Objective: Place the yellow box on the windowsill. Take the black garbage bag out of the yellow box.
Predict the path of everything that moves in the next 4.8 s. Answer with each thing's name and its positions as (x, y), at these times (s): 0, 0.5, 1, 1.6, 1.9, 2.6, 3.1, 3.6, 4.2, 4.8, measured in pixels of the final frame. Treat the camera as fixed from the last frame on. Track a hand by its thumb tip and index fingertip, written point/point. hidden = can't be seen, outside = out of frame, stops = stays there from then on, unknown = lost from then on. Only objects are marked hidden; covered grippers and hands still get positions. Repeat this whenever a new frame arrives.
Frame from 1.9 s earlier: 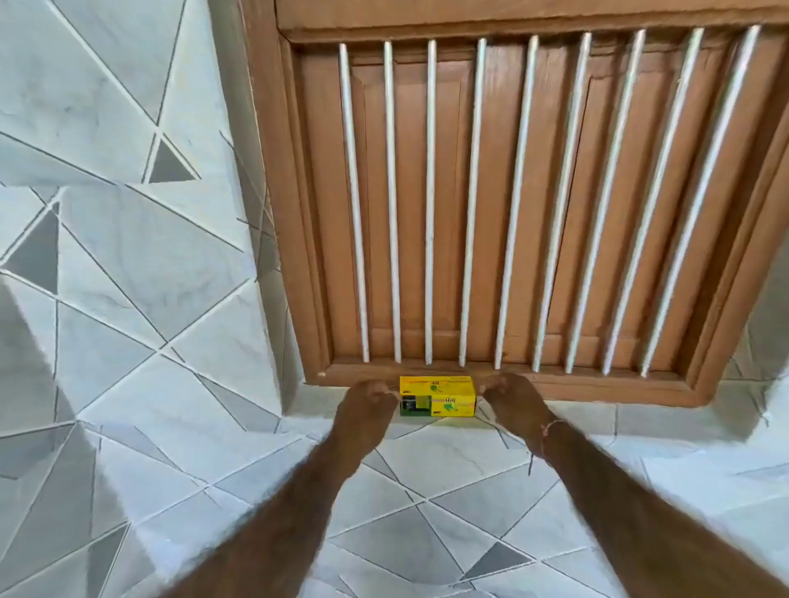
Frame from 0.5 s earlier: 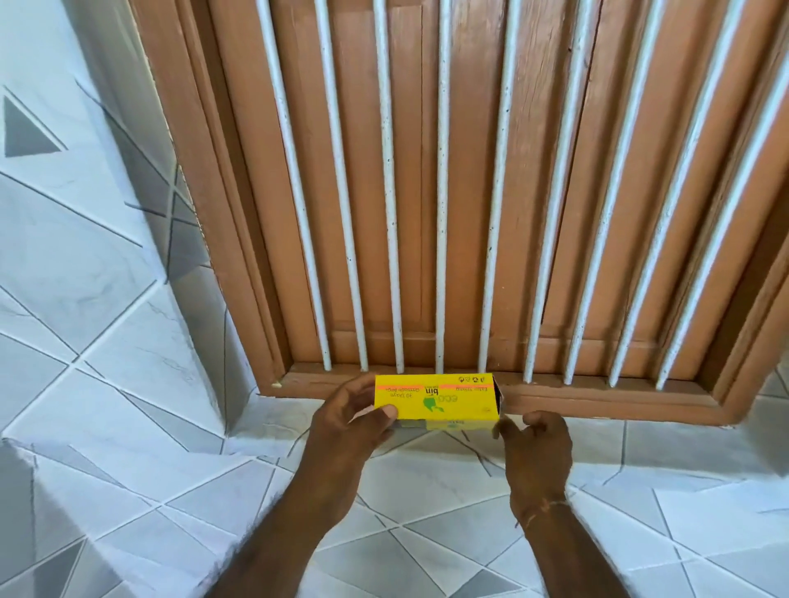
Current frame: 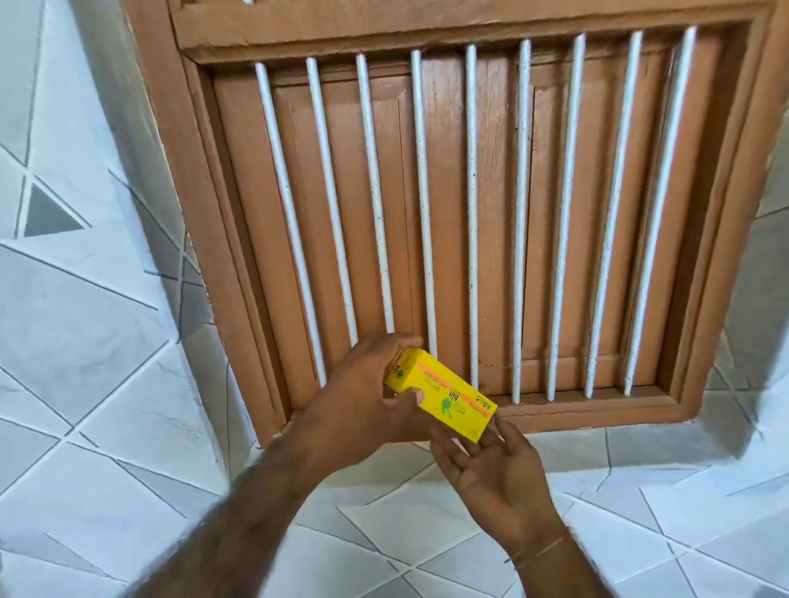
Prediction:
yellow cardboard box: (441, 395) (343, 391) (355, 356) (355, 456) (315, 454) (315, 454) (315, 454) (315, 454) (315, 454) hidden
roll of black garbage bags: hidden hidden (452, 429) (464, 438) (422, 463) (427, 484) (414, 489) (447, 478) (470, 463) (472, 456)
black garbage bag: hidden hidden hidden hidden hidden (325, 456) (322, 533) (359, 490) (336, 504) (381, 501)
left hand: (422, 388)/(425, 337) (395, 354)/(401, 304) (399, 321)/(423, 272) (356, 447)/(356, 438) (417, 453)/(422, 463) (253, 421)/(260, 434) (346, 419)/(342, 382) (369, 432)/(364, 443) (306, 446)/(292, 459) (398, 436)/(393, 441)
right hand: (488, 414)/(456, 405) (457, 409)/(429, 404) (458, 442)/(447, 416) (482, 437)/(502, 405) (433, 455)/(446, 415) (395, 470)/(390, 442) (389, 486)/(374, 464) (408, 456)/(410, 442) (436, 443)/(429, 431) (435, 461)/(437, 442)

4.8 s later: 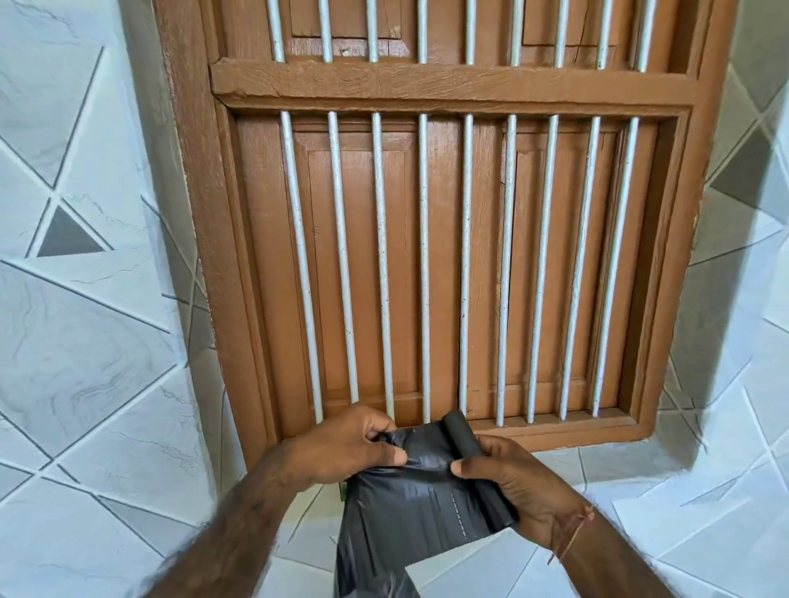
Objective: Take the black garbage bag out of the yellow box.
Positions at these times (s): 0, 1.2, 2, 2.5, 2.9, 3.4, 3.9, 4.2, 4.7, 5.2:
yellow cardboard box: hidden hidden (381, 472) (418, 455) (419, 430) (406, 427) (400, 424) stops
roll of black garbage bags: (478, 471) (457, 463) (477, 461) (477, 413) (451, 404) (444, 401) hidden hidden hidden hidden
black garbage bag: (397, 518) (412, 525) (372, 542) (394, 520) (398, 509) (388, 509) (389, 516) (385, 508) (388, 508) (384, 515)
left hand: (412, 454)/(406, 459) (419, 441)/(415, 465) (402, 486)/(425, 449) (418, 475)/(424, 431) (432, 453)/(425, 391) (422, 447)/(408, 381) (421, 445)/(407, 380) (421, 450)/(407, 385) (424, 446)/(410, 402) (415, 438)/(407, 384)
right hand: (448, 476)/(442, 460) (431, 418)/(430, 431) (487, 430)/(484, 429) (484, 388)/(495, 390) (452, 385)/(465, 390) (446, 383)/(475, 375) (407, 417)/(405, 414) (421, 424)/(436, 385) (410, 414)/(410, 409) (397, 422)/(398, 425)

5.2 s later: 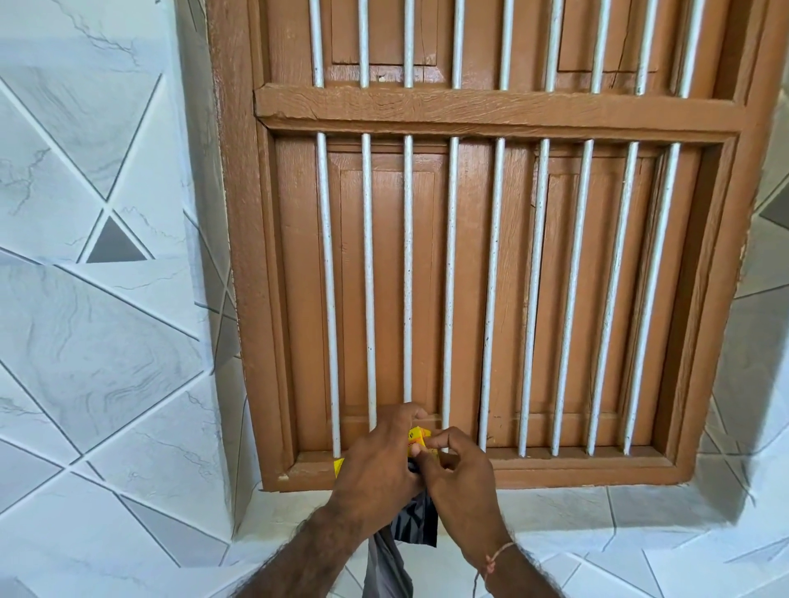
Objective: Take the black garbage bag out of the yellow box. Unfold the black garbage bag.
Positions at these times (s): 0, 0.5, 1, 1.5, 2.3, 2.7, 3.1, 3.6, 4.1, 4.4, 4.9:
yellow cardboard box: (414, 441) (440, 490) (447, 496) stops
black garbage bag: (397, 543) (357, 528) (351, 509) (336, 475) outside hidden hidden hidden hidden hidden hidden
left hand: (433, 463)/(427, 406) (393, 462)/(386, 437) (349, 413)/(355, 430) (297, 345)/(313, 362) outside unknown
right hand: (415, 444)/(416, 448) (471, 468)/(471, 477) (472, 458)/(486, 466) (319, 595)/outside outside unknown

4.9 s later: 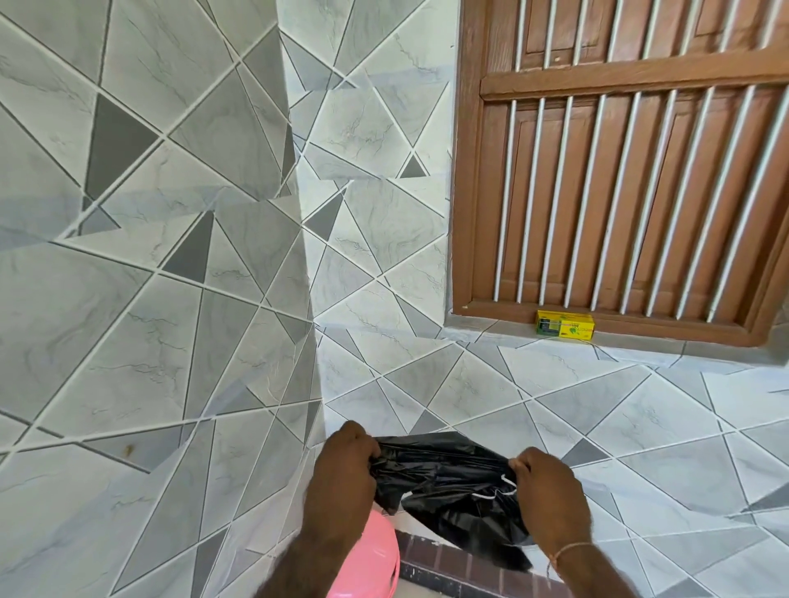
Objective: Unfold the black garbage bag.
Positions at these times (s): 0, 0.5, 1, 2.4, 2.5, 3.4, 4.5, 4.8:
black garbage bag: (446, 487) (426, 509) (414, 464) (452, 483) (446, 461) (455, 492) (489, 579) (458, 563)
left hand: (360, 476)/(380, 464) (357, 459)/(384, 455) (348, 436)/(334, 444) (336, 475)/(341, 467) (317, 447)/(324, 441) (351, 474)/(347, 436) (389, 573)/(381, 527) (353, 573)/(353, 547)
right hand: (514, 458)/(518, 480) (434, 451)/(433, 442) (434, 479)/(416, 462) (583, 467)/(578, 455) (579, 450)/(570, 432) (561, 486)/(567, 471) (565, 508)/(557, 492) (530, 503)/(520, 476)

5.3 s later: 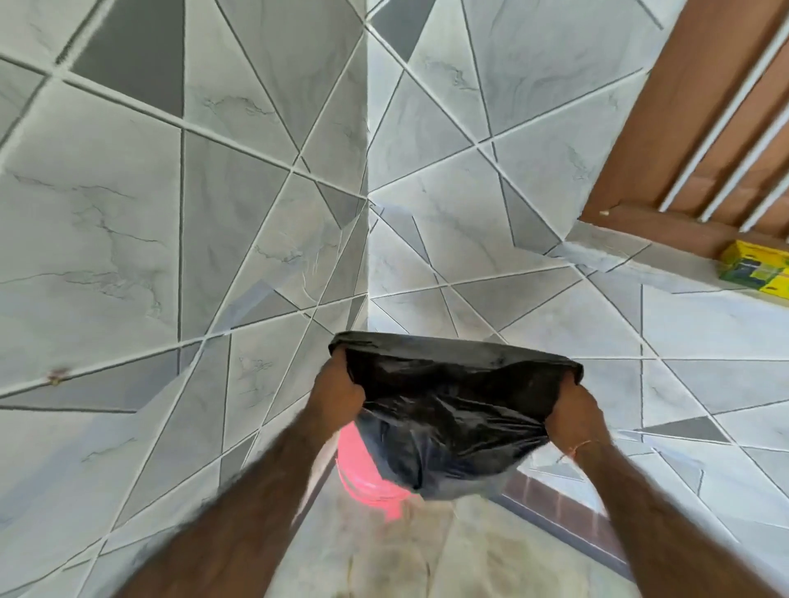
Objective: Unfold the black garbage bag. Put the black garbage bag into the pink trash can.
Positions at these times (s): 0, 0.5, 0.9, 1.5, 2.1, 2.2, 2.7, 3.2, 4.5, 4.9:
black garbage bag: (450, 413) (394, 369) (372, 386) (371, 410) (382, 411) (384, 411) (385, 428) (388, 433) (384, 450) (382, 437)
left hand: (350, 388)/(352, 352) (326, 387)/(322, 335) (310, 375)/(310, 377) (312, 412)/(313, 391) (345, 433)/(332, 399) (353, 434)/(343, 399) (386, 456)/(376, 428) (363, 452)/(362, 440) (333, 457)/(329, 453) (348, 421)/(347, 431)
right hand: (558, 415)/(563, 386) (461, 369)/(465, 362) (438, 351)/(434, 349) (441, 411)/(436, 377) (427, 419)/(423, 390) (426, 421)/(421, 392) (408, 444)/(400, 415) (421, 434)/(414, 411) (431, 429)/(434, 425) (397, 400)/(402, 406)

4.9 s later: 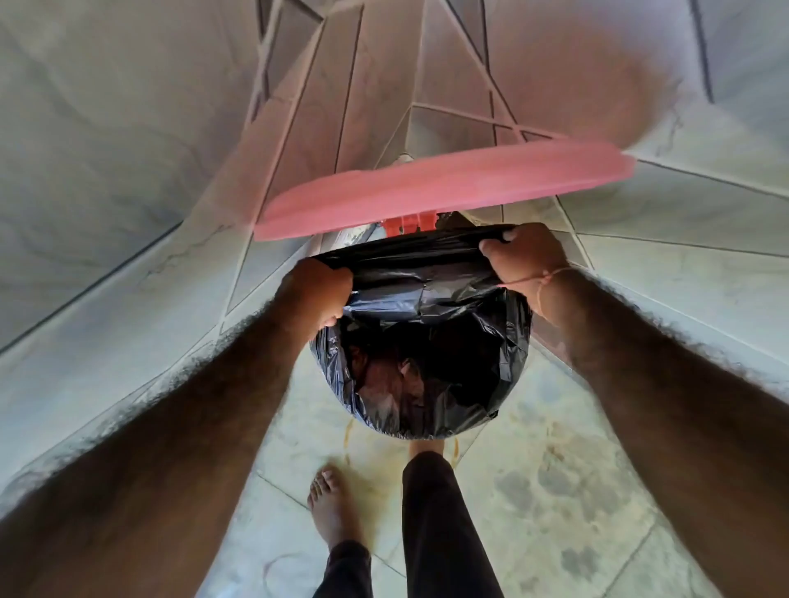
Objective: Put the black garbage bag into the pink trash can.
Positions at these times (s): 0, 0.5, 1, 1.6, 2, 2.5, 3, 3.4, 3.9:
pink trash can lid: (444, 187) (444, 187) (444, 187) (444, 187) (444, 187) (444, 187) (444, 187) (444, 187) (432, 256)
left hand: (343, 275)/(340, 290) (328, 250)/(322, 273) (315, 291)/(309, 304) (302, 346)/(306, 333) (317, 360)/(323, 355) (373, 332)/(366, 353) (348, 285)/(344, 268) (305, 299)/(321, 292) (267, 273)/(303, 262)
right hand: (479, 241)/(486, 253) (471, 230)/(481, 266) (501, 256)/(516, 293) (540, 334)/(521, 308) (545, 384)/(516, 348) (482, 325)/(474, 312) (477, 256)/(483, 254) (573, 255)/(549, 277) (581, 222)/(573, 225)

